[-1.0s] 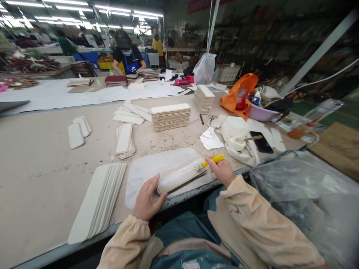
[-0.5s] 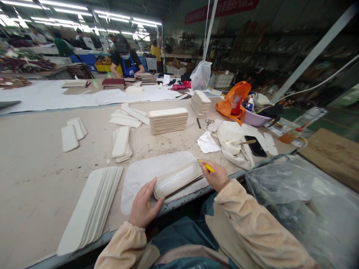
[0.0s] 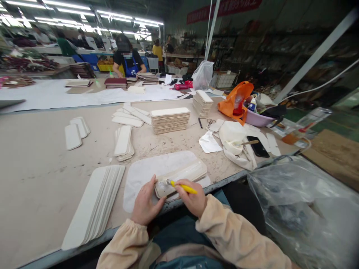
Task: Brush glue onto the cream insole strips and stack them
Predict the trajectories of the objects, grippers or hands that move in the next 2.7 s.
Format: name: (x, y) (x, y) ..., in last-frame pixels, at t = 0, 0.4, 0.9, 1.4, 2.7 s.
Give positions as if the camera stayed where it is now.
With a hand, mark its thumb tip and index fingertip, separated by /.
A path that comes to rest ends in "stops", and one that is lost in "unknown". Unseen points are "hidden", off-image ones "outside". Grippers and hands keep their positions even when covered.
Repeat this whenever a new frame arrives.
yellow-handled glue brush: (181, 187) (183, 183) (187, 182) (215, 168) (208, 177)
right hand: (179, 186)/(176, 185) (181, 178)/(181, 186) (187, 177)/(185, 181) (211, 167)/(208, 165) (203, 178)/(201, 173)

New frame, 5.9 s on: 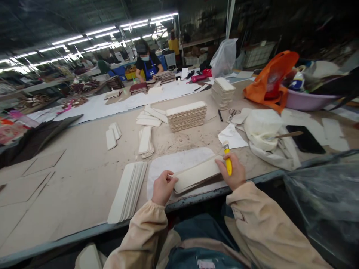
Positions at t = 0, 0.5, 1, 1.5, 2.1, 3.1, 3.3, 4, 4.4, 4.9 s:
yellow-handled glue brush: (228, 159) (225, 158) (214, 161) (225, 161) (231, 158) (235, 154) (235, 137) (235, 125) stops
beige insole backing strip: (199, 182) (199, 182) (199, 182) (199, 182) (199, 182) (202, 175) (205, 162) (218, 165) (220, 167) (222, 163)
cream insole strip: (197, 174) (197, 174) (192, 177) (195, 176) (196, 176) (197, 174) (199, 161) (210, 167) (211, 168) (214, 164)
left hand: (176, 178)/(174, 175) (177, 179)/(175, 176) (179, 178)/(176, 177) (179, 178)/(176, 176) (179, 178)/(177, 176) (178, 178)/(176, 170) (190, 167)/(189, 155) (212, 163)/(210, 167) (215, 164)/(213, 167) (217, 178)/(218, 180)
right hand: (218, 160)/(224, 160) (216, 159)/(221, 159) (208, 167)/(209, 166) (216, 166)/(219, 163) (222, 162)/(227, 160) (224, 156)/(233, 155) (224, 142)/(233, 140) (226, 129)/(232, 127) stops

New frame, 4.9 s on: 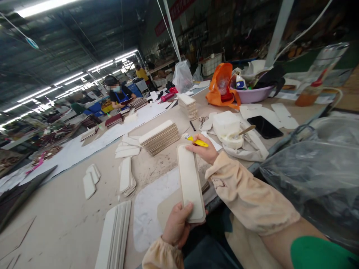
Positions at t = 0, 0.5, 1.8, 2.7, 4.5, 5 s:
yellow-handled glue brush: (195, 140) (196, 142) (196, 142) (180, 118) hidden (199, 177)
beige insole backing strip: (191, 185) (192, 187) (188, 182) (157, 133) hidden hidden
cream insole strip: (190, 184) (191, 186) (188, 181) (157, 132) stops
left hand: (193, 201)/(199, 200) (194, 203)/(199, 202) (190, 204)/(194, 203) (139, 138)/(139, 141) unknown
right hand: (187, 147)/(195, 142) (188, 148)/(195, 143) (187, 150)/(195, 143) (173, 121)/(179, 119) unknown

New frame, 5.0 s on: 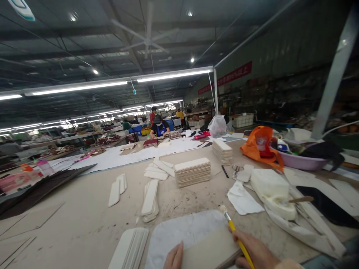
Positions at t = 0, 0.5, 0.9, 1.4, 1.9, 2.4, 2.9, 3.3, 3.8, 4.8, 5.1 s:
yellow-handled glue brush: (236, 237) (240, 238) (237, 244) (199, 249) (234, 230) (227, 261) (199, 260) (209, 253) (208, 256) (235, 224) (244, 225)
right hand: (243, 261)/(235, 246) (240, 253)/(236, 239) (236, 237)/(233, 239) (197, 238)/(199, 247) (230, 221)/(236, 232) (224, 262)/(227, 267) (196, 251)/(197, 262) (207, 244)/(209, 252) (205, 247)/(208, 258) (232, 216)/(237, 228) (236, 222)/(238, 227)

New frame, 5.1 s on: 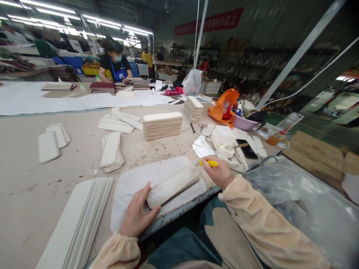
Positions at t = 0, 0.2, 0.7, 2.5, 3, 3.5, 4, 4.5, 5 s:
yellow-handled glue brush: (206, 163) (189, 193) (206, 169) (181, 200) (205, 176) (186, 192) (175, 201) (205, 182) (201, 186)
right hand: (202, 162)/(201, 165) (187, 195)/(187, 196) (204, 165)/(203, 170) (176, 202)/(176, 203) (203, 175)/(200, 175) (188, 193)/(184, 191) (173, 199)/(170, 201) (204, 178)/(201, 180) (201, 186)/(197, 183)

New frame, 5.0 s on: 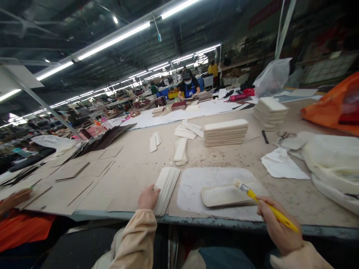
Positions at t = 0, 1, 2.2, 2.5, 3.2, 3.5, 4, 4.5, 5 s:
yellow-handled glue brush: (264, 204) (276, 199) (266, 183) (270, 183) (273, 185) (276, 184) (294, 184) (308, 186) (314, 177)
beige insole backing strip: (230, 195) (230, 195) (230, 195) (230, 195) (230, 195) (230, 195) (239, 189) (243, 196) (273, 226)
cream insole strip: (158, 187) (236, 223) (228, 192) (230, 192) (229, 190) (232, 191) (240, 185) (244, 193) (276, 225)
left hand: (158, 189)/(155, 186) (231, 223)/(229, 225) (208, 192)/(203, 184) (210, 191)/(204, 186) (210, 191)/(204, 188) (210, 190)/(204, 188) (214, 180)/(210, 179) (214, 189)/(211, 186) (242, 221)/(256, 229)
right hand: (262, 203)/(258, 200) (262, 200)/(275, 204) (258, 185)/(261, 184) (258, 185)/(263, 183) (260, 186)/(266, 184) (263, 186)/(269, 183) (275, 184)/(288, 187) (289, 186)/(302, 190) (293, 177)/(308, 179)

